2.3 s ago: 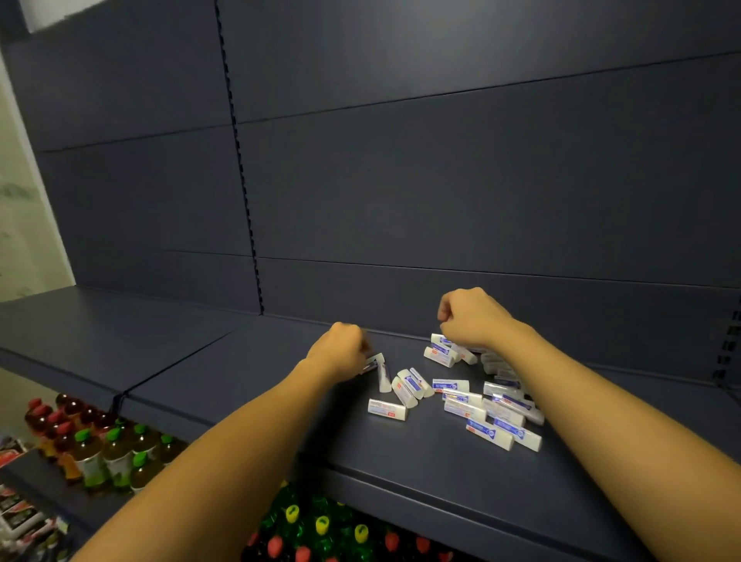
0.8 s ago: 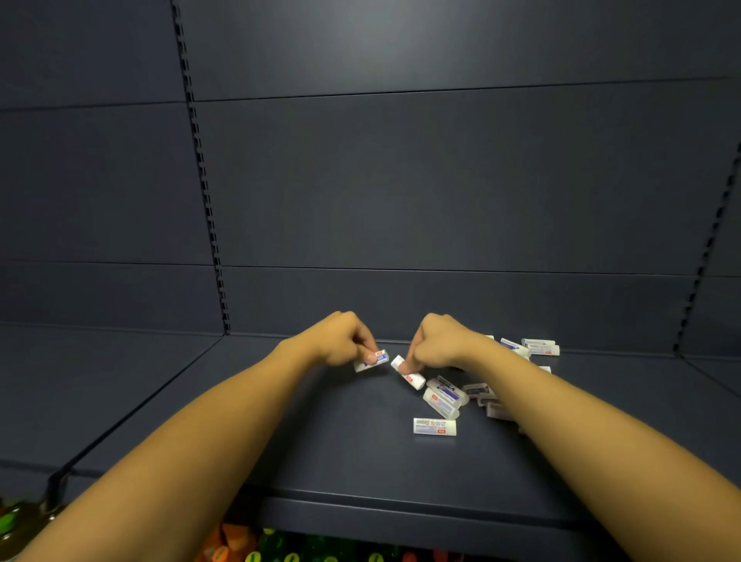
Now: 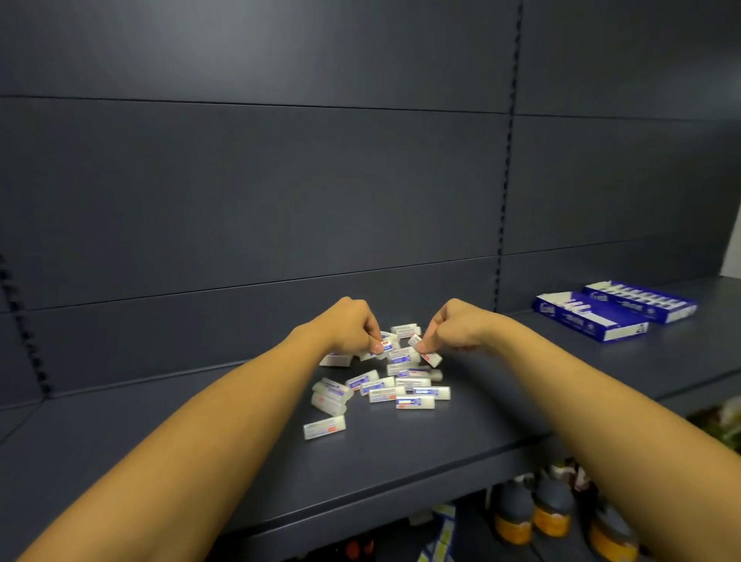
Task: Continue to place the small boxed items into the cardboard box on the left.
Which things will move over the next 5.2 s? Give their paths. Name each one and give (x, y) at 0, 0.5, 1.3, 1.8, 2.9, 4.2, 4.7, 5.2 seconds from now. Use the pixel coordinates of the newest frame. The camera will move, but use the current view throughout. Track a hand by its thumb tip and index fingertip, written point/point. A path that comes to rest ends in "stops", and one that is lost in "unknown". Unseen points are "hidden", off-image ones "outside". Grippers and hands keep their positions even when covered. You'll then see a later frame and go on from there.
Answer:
small white and blue boxed eraser: (374, 350) (500, 341) (569, 310) (571, 287) (563, 315) (559, 317) (551, 322) (550, 322)
small white and blue boxed eraser: (425, 350) (562, 348) (620, 306) (598, 287) (573, 289) stops
left hand: (379, 349)/(378, 348) (507, 341)/(503, 338) (576, 309)/(573, 309) (576, 284)/(573, 285) (568, 309)/(565, 309) (558, 303)/(557, 299) (546, 302)/(545, 303) (542, 302)/(543, 303)
right hand: (418, 351)/(431, 352) (558, 348)/(562, 347) (620, 305)/(624, 305) (596, 284)/(597, 284) (574, 280)/(578, 283) (571, 286)/(573, 288) (571, 286)/(573, 288) (574, 284)/(580, 286)

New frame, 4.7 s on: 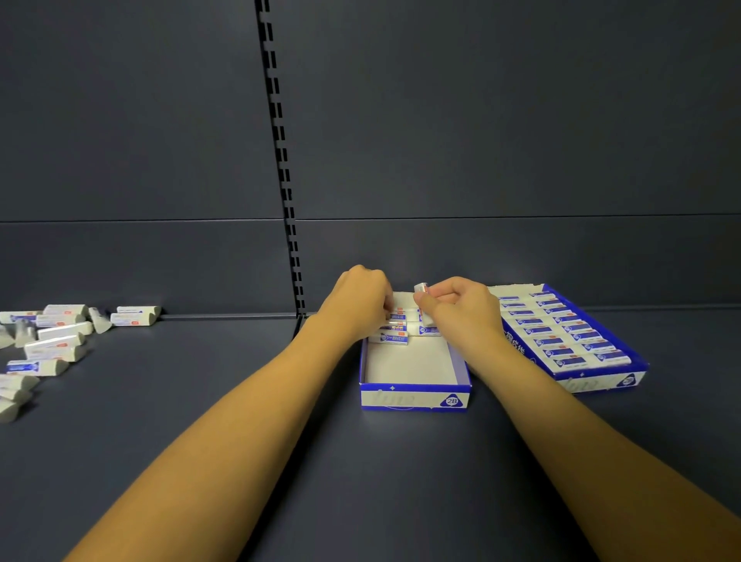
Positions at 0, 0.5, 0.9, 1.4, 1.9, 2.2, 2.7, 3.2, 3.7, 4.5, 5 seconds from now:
small white and blue boxed eraser: (424, 301) (426, 300) (429, 302) (431, 300) (430, 301) (423, 298) (425, 326) (426, 335) (426, 337) stops
left hand: (385, 306)/(391, 306) (378, 305)/(388, 305) (383, 308)/(386, 307) (387, 308)/(393, 311) (363, 300)/(378, 288) (363, 301)/(378, 289) (365, 302)/(379, 290) (395, 321)/(393, 317) (395, 329)/(389, 325) (391, 328)/(391, 331) (304, 299)/(305, 305)
right hand: (417, 288)/(427, 291) (420, 286)/(429, 292) (426, 287)/(433, 292) (428, 285)/(436, 291) (426, 285)/(432, 288) (424, 292)/(441, 301) (423, 315)/(420, 308) (430, 326)/(422, 326) (426, 325)/(424, 325) (436, 336)/(422, 331) (426, 267)/(412, 273)

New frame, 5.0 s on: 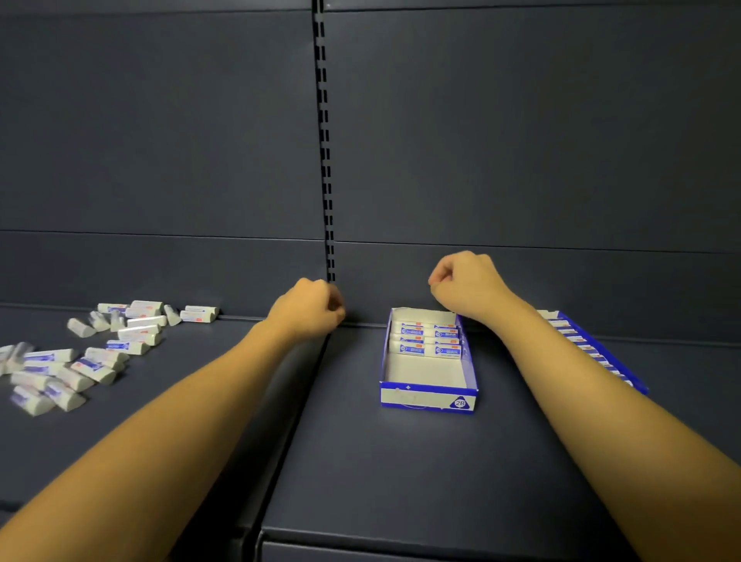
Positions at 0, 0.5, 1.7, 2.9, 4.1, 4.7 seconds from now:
small white and blue boxed eraser: (80, 328) (80, 328) (80, 328) (58, 326) (31, 333) (31, 331)
small white and blue boxed eraser: (98, 321) (98, 321) (98, 321) (98, 321) (94, 324) (78, 325)
left hand: (337, 309)/(337, 314) (174, 320)/(151, 342) outside (36, 310)/(55, 310) (15, 338)/(36, 325) (20, 330)/(36, 327)
right hand: (443, 287)/(430, 292) (295, 321)/(297, 317) (107, 319)/(114, 314) (116, 303)/(106, 306) (104, 312)/(85, 319) (79, 333)/(81, 321)

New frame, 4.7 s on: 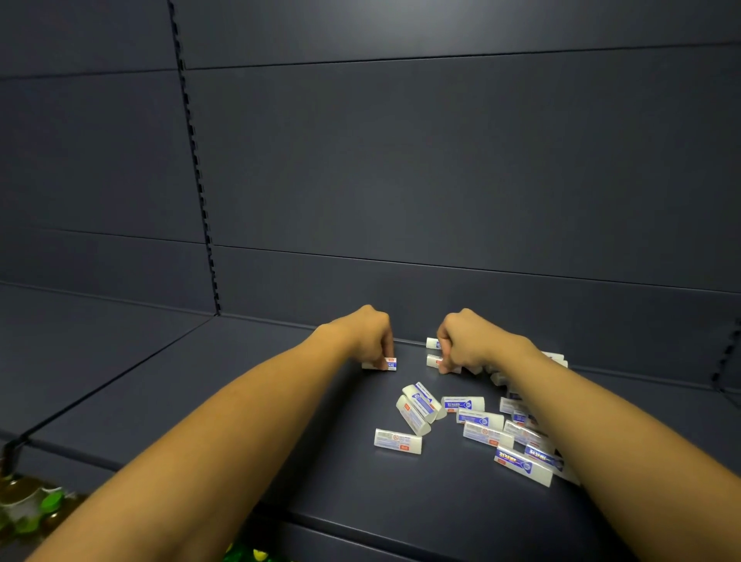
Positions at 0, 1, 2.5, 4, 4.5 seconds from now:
small white and blue boxed eraser: (380, 364) (422, 337) outside outside outside
small white and blue boxed eraser: (443, 364) (476, 345) outside outside outside
left hand: (381, 363)/(388, 360) (425, 340)/(427, 335) outside outside outside
right hand: (446, 373)/(456, 361) (476, 353)/(472, 343) outside outside outside

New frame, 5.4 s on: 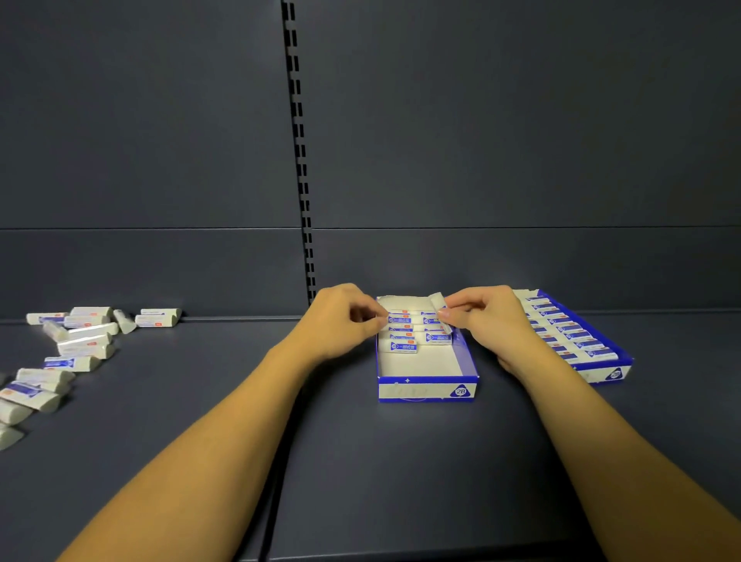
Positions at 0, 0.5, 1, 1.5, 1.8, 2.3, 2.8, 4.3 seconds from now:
small white and blue boxed eraser: (441, 311) (435, 342) (435, 344) (436, 346) (436, 345) (436, 346) (443, 346) hidden
left hand: (384, 318)/(388, 315) (378, 319)/(382, 321) (376, 320)/(380, 320) (377, 320)/(383, 320) (376, 320)/(383, 319) (377, 317)/(383, 317) (349, 288)/(356, 289) outside
right hand: (438, 308)/(442, 303) (431, 341)/(428, 330) (434, 344)/(428, 334) (430, 345)/(428, 336) (432, 341)/(431, 336) (444, 342)/(430, 334) (487, 279)/(464, 275) outside

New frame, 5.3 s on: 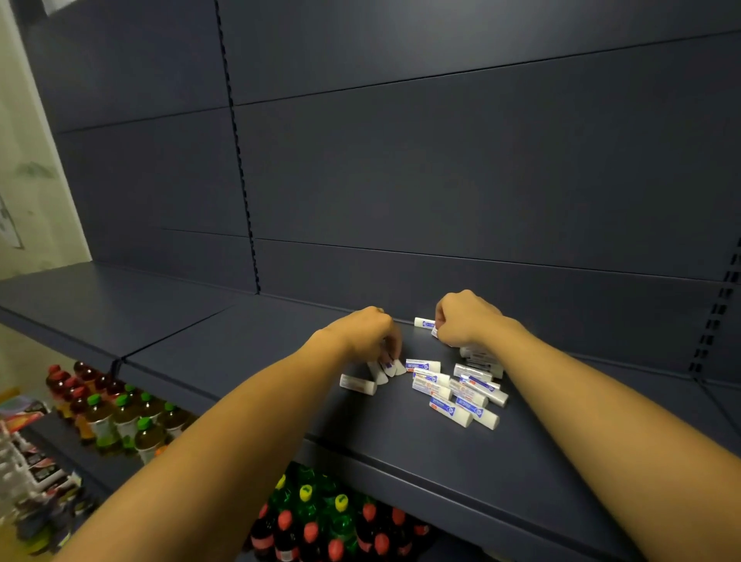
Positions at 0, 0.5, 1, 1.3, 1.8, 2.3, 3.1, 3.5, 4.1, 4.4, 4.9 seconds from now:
small white and blue boxed eraser: (387, 365) (372, 357) (352, 343) (346, 338) (369, 321) (453, 340) outside outside outside outside outside
small white and blue boxed eraser: (398, 365) (398, 365) (393, 361) (389, 359) (411, 325) (508, 356) outside outside outside outside outside
left hand: (374, 354)/(390, 360) (364, 353)/(371, 354) (346, 340)/(351, 339) (341, 335)/(345, 333) (362, 321)/(366, 317) (445, 339)/(447, 338) outside outside outside outside outside
right hand: (446, 333)/(443, 333) (426, 336)/(419, 343) (381, 367)/(402, 359) (383, 366)/(394, 359) (411, 332)/(409, 325) (501, 365)/(507, 360) outside outside outside outside outside

